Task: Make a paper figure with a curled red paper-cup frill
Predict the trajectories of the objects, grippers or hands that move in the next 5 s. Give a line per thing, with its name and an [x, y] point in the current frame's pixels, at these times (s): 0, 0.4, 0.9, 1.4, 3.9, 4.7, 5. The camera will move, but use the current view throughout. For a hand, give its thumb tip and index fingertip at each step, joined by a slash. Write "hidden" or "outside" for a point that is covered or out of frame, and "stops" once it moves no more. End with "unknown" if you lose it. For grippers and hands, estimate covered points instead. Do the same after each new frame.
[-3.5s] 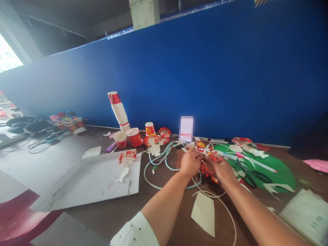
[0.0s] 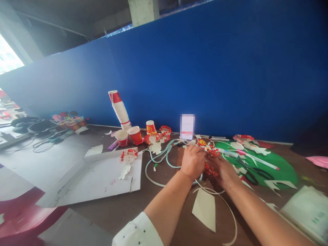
left hand: [206, 156]/[208, 156] [196, 148]/[198, 143] [199, 154]/[201, 146] [200, 151]/[201, 149] [198, 150]/[199, 150] [199, 152]/[201, 152] [199, 153]/[202, 151]

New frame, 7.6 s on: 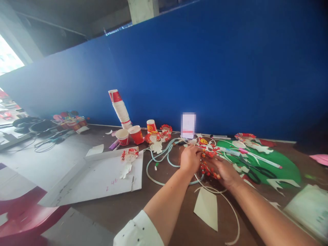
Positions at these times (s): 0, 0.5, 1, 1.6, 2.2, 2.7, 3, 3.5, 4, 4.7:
left hand: [200, 152]/[203, 151] [201, 153]/[203, 153] [201, 153]/[203, 151] [203, 154]/[207, 155] [202, 153]/[204, 154] [202, 154]/[207, 154] [201, 154]/[204, 151] [202, 155]/[204, 154] [203, 156]/[203, 155] [208, 159]/[203, 151]
right hand: [206, 157]/[205, 155] [206, 157]/[205, 155] [206, 157]/[204, 153] [209, 158]/[206, 154] [207, 158]/[205, 156] [209, 157]/[206, 155] [208, 157]/[206, 155] [208, 158]/[205, 156] [206, 156]/[205, 158] [212, 154]/[211, 151]

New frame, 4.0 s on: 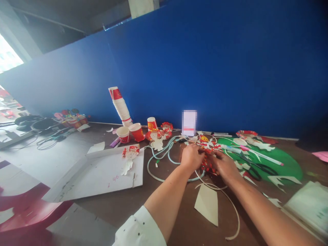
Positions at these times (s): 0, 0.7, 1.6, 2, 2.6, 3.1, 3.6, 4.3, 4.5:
left hand: [204, 153]/[204, 152] [209, 156]/[204, 148] [207, 154]/[206, 151] [204, 146]/[204, 144] [203, 149]/[203, 147] [202, 150]/[201, 150] stops
right hand: [207, 153]/[206, 155] [213, 151]/[211, 148] [210, 151]/[210, 152] [209, 152]/[209, 153] unknown

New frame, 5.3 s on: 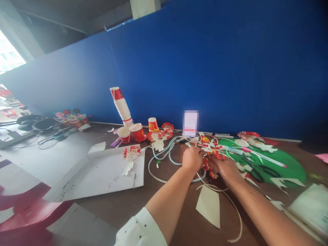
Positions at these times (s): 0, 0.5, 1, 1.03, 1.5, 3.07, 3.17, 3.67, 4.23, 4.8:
red and white frilled paper-cup figure: [210, 160] [209, 159] [209, 160] [209, 160] [209, 159] [212, 156] [213, 156] [214, 152] [218, 150] [216, 148]
left hand: [204, 152]/[205, 153] [204, 152]/[204, 152] [204, 153]/[204, 153] [204, 154]/[203, 154] [206, 154]/[205, 151] [205, 149]/[202, 147] [209, 150]/[205, 148] [207, 153]/[204, 145] [218, 159]/[206, 145] [218, 155]/[207, 145]
right hand: [210, 156]/[208, 158] [209, 155]/[208, 157] [209, 156]/[208, 157] [209, 156]/[208, 157] [209, 156]/[209, 156] [213, 153]/[213, 152] [215, 153]/[215, 150] [213, 153]/[212, 152] [217, 149]/[214, 148] [217, 149]/[215, 148]

